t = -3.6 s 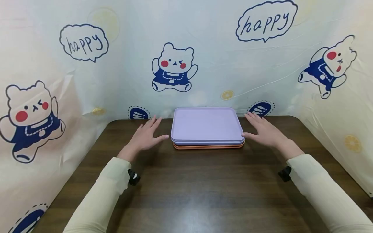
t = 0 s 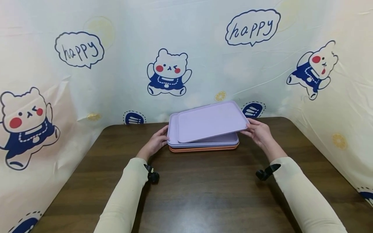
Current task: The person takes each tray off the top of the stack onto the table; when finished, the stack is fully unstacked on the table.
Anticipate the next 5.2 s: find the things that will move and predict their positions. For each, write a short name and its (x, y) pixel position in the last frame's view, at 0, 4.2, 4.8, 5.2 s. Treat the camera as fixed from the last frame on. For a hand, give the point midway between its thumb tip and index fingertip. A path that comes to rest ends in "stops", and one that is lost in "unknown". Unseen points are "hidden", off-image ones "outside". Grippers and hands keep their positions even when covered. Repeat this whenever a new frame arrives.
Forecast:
lavender plastic tray: (212, 122) hidden (268, 131) (268, 131)

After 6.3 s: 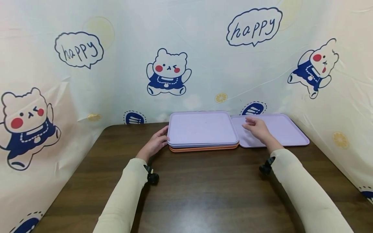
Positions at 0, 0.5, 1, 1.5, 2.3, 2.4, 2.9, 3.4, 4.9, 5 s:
lavender plastic tray: (202, 128) (202, 128) (202, 128) (203, 127) (204, 126) (205, 126) (208, 126) (214, 126) (214, 148) (214, 149)
right hand: (239, 122) (229, 124) (227, 126) (227, 126) (229, 123) (230, 122) (233, 122) (238, 121) (245, 138) (245, 139)

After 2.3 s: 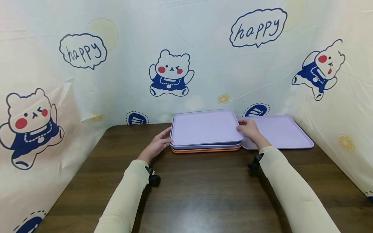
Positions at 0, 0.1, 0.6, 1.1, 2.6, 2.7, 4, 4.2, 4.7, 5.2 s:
lavender plastic tray: (207, 127) (207, 127) (211, 128) (216, 127) (217, 150) (216, 151) (211, 176) (211, 178) stops
right hand: (232, 124) (232, 124) (236, 123) (241, 123) (248, 139) (248, 141) (245, 168) (245, 170) (244, 171) (242, 172)

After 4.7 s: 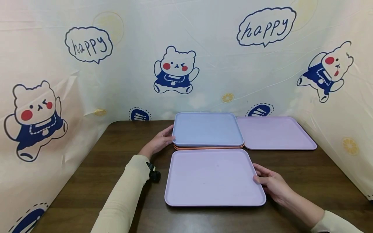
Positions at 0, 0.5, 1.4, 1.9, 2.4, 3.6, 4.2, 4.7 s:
right hand: (247, 170) (245, 172) (248, 173) (248, 173) (249, 171) (246, 136) (236, 126) (235, 125)

